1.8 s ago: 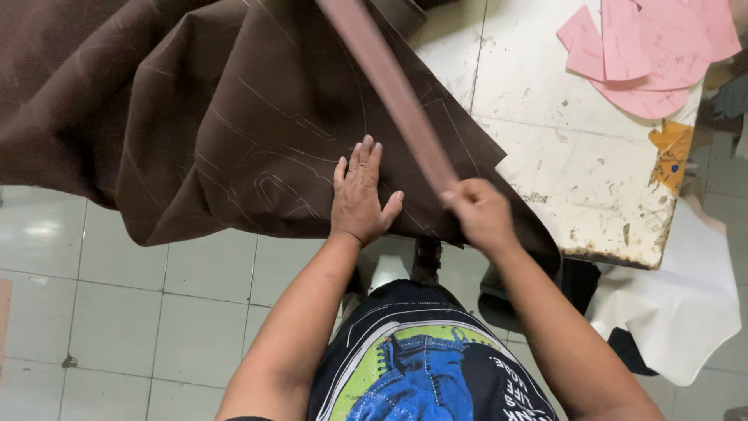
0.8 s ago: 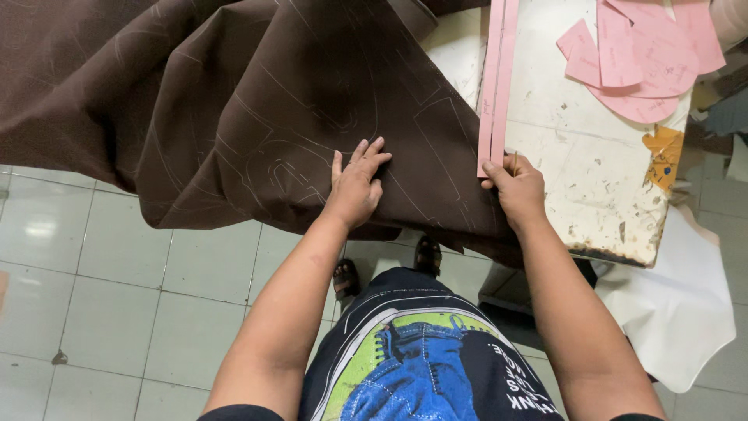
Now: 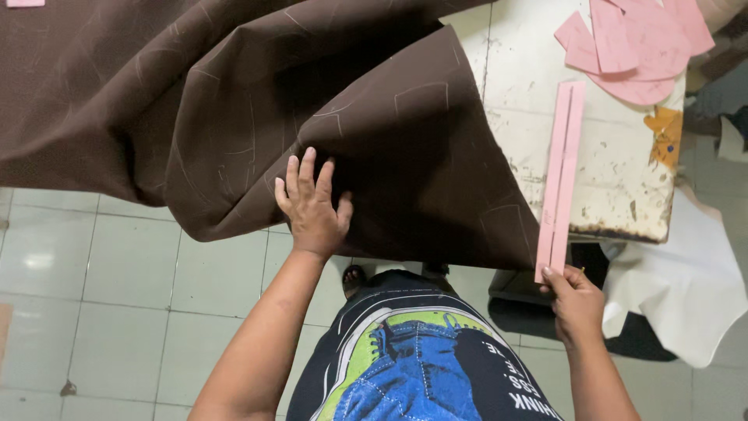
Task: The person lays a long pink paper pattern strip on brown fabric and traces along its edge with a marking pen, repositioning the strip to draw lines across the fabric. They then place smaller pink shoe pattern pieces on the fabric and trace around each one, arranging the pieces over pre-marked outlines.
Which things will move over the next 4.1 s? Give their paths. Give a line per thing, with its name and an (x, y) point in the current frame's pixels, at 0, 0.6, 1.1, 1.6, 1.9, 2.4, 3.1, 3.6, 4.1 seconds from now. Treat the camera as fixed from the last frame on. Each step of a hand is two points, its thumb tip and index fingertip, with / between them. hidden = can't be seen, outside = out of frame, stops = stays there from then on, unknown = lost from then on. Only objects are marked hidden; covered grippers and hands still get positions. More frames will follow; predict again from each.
long pink paper pattern strip: (560, 181) (610, 253) (569, 95) (506, 123) (500, 152) (526, 154) (539, 217) (498, 156) (452, 113)
large brown fabric sheet: (257, 123) (257, 118) (242, 106) (251, 102) (255, 107) (261, 106) (251, 97) (271, 93) (273, 100)
thin gold marking pen: (582, 272) hidden hidden hidden hidden (542, 241) (535, 310) (499, 264) (463, 217)
left hand: (349, 197)/(332, 162) (355, 225)/(349, 186) (351, 229)/(352, 197) (360, 220)/(347, 187) (371, 224)/(364, 181) (368, 223)/(369, 195) (347, 211)/(345, 175) (345, 214)/(342, 166) (341, 206)/(341, 166)
right hand: (546, 266)/(545, 268) (566, 328)/(569, 328) (514, 192)/(516, 194) (510, 217)/(512, 223) (508, 237)/(507, 242) (509, 236)/(508, 236) (501, 296)/(501, 301) (476, 257)/(475, 257) (438, 209)/(441, 209)

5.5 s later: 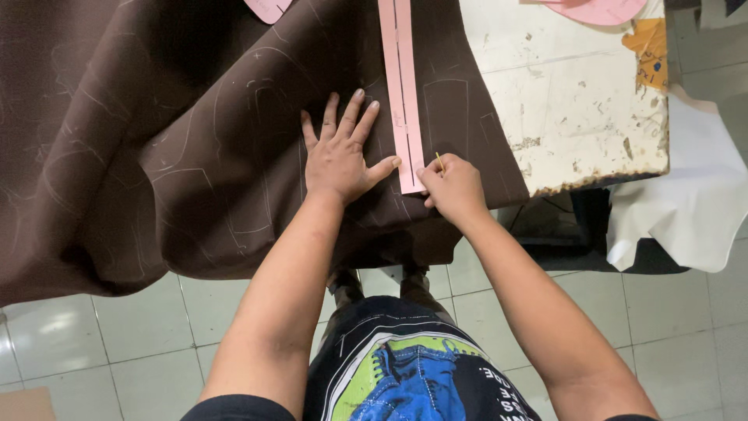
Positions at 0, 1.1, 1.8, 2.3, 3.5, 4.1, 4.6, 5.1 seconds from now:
long pink paper pattern strip: (401, 80) (402, 66) (641, 156) (574, 141) (429, 0) outside outside outside
large brown fabric sheet: (251, 134) (248, 120) (223, 126) (207, 139) (212, 133) (223, 88) (294, 4) outside
thin gold marking pen: (439, 161) (439, 159) (552, 232) (546, 220) (478, 108) (542, 82) (505, 63) (472, 46)
left hand: (397, 164)/(373, 101) (393, 157)/(378, 105) (389, 257)/(384, 212) (344, 248)/(323, 209) (366, 257)/(357, 215) (405, 247)/(395, 198) (432, 147)/(410, 100) (441, 74)/(420, 23)
right hand: (419, 168)/(427, 178) (417, 164)/(421, 159) (525, 233)/(527, 230) (521, 218)/(518, 217) (447, 118)/(452, 113) (507, 92)/(516, 90) (624, 16)/(624, 16) outside

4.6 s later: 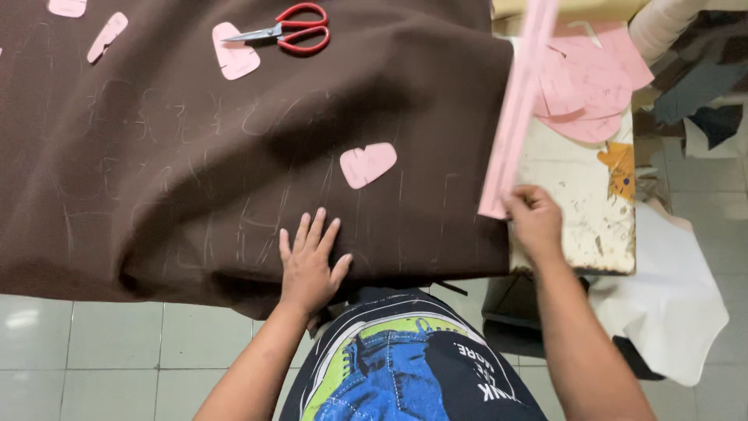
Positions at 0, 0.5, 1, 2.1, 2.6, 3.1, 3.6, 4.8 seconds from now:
long pink paper pattern strip: (520, 103) (529, 81) stops
large brown fabric sheet: (257, 146) (255, 136) (249, 122) (193, 142) (192, 149) (178, 144) (171, 125) (270, 145)
small notched pink shoe pattern piece: (368, 165) (368, 165) (363, 177) (369, 185) (366, 176) (361, 186) (360, 186) (405, 138)
thin gold marking pen: (409, 210) (392, 190) (376, 172) hidden hidden (375, 189) hidden (429, 146)
left hand: (348, 259)/(336, 221) (367, 204)/(355, 167) (334, 201)/(322, 167) outside outside (70, 161)/(49, 145) (155, 138)/(135, 112) (380, 211)/(375, 175)
right hand: (503, 193)/(504, 192) (462, 165)/(460, 159) (370, 199)/(370, 162) (356, 179)/(370, 189) (357, 167)/(371, 185) (358, 182)/(369, 207) (354, 177)/(368, 197) (411, 148)/(419, 144)

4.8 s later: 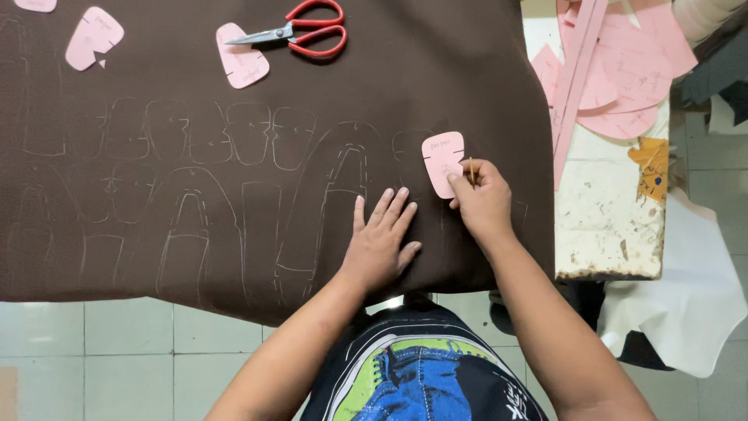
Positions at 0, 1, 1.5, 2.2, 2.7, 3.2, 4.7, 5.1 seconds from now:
small notched pink shoe pattern piece: (444, 163) (478, 166) (460, 169) (519, 170) (464, 166) stops
thin gold marking pen: (472, 172) (506, 172) (529, 167) (561, 160) (499, 162) (495, 161) (482, 154) (482, 154)
left hand: (417, 244)/(411, 204) (431, 225)/(429, 201) (445, 200)/(440, 173) (428, 204)/(422, 179) (438, 196)/(425, 171) stops
right hand: (452, 175)/(459, 168) (484, 175)/(486, 175) (468, 175)/(449, 146) (528, 174)/(533, 172) (478, 170)/(485, 172) (477, 170)/(479, 168) (477, 203)/(470, 139) (475, 201)/(470, 138)

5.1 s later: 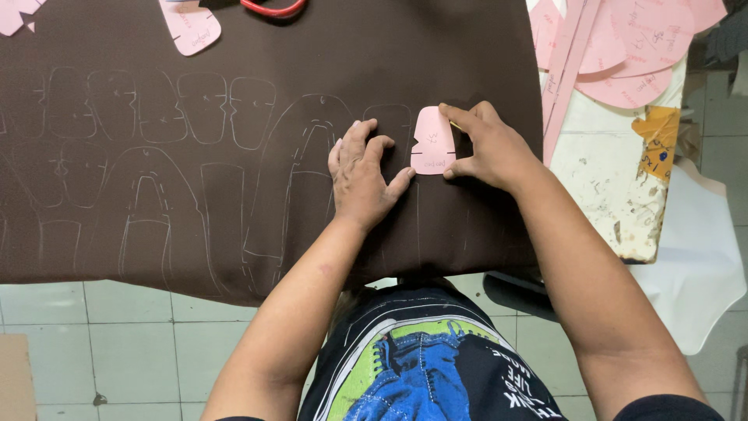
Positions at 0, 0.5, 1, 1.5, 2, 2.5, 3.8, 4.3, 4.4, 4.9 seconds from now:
thin gold marking pen: (457, 126) (457, 127) (457, 128) (456, 128) (454, 128) (459, 111) (422, 143) (423, 136) (420, 131) (420, 113)
left hand: (410, 173)/(389, 147) (414, 175)/(410, 145) (404, 172)/(401, 147) (424, 219)/(423, 190) (424, 219)/(425, 185) (455, 194)/(447, 165) (459, 194)/(453, 164) (458, 191)/(451, 160) (457, 191)/(451, 159) (455, 187)/(450, 172)
right hand: (449, 180)/(444, 108) (456, 176)/(443, 109) (457, 176)/(445, 109) (454, 179)/(443, 112) (453, 179)/(442, 113) (445, 131)/(445, 117) (417, 145)/(421, 145) (415, 138)/(419, 139) (413, 134)/(417, 135) (412, 117)/(416, 115)

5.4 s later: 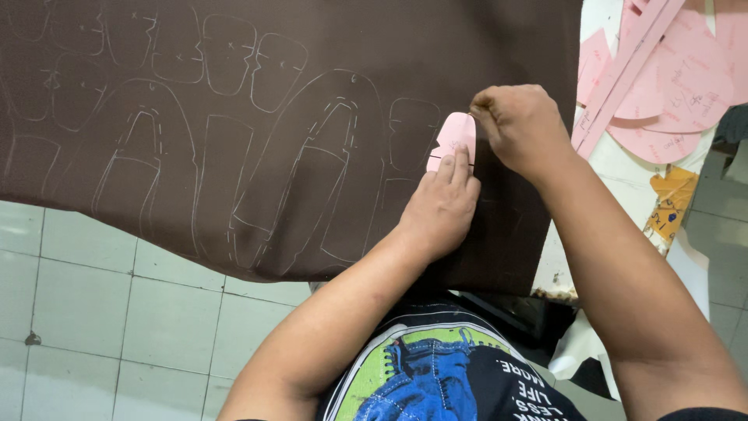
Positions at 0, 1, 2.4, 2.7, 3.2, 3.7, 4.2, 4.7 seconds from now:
small notched pink shoe pattern piece: (453, 144) (460, 149) (460, 147) (459, 151) (510, 200) (532, 189) stops
thin gold marking pen: (477, 109) (494, 171) (514, 173) (488, 127) (578, 183) (496, 186) (480, 175) (478, 177)
left hand: (465, 197)/(464, 185) (454, 165)/(455, 162) (451, 225)/(470, 187) (453, 234)/(472, 190) (447, 232)/(458, 199) (394, 211)/(390, 162) (387, 208)/(382, 156) unknown
right hand: (472, 108)/(475, 107) (489, 173)/(490, 169) (503, 178)/(501, 155) (475, 145)/(482, 109) (552, 186)/(553, 185) (508, 179)/(492, 179) (465, 173)/(468, 166) (463, 172)/(464, 167)

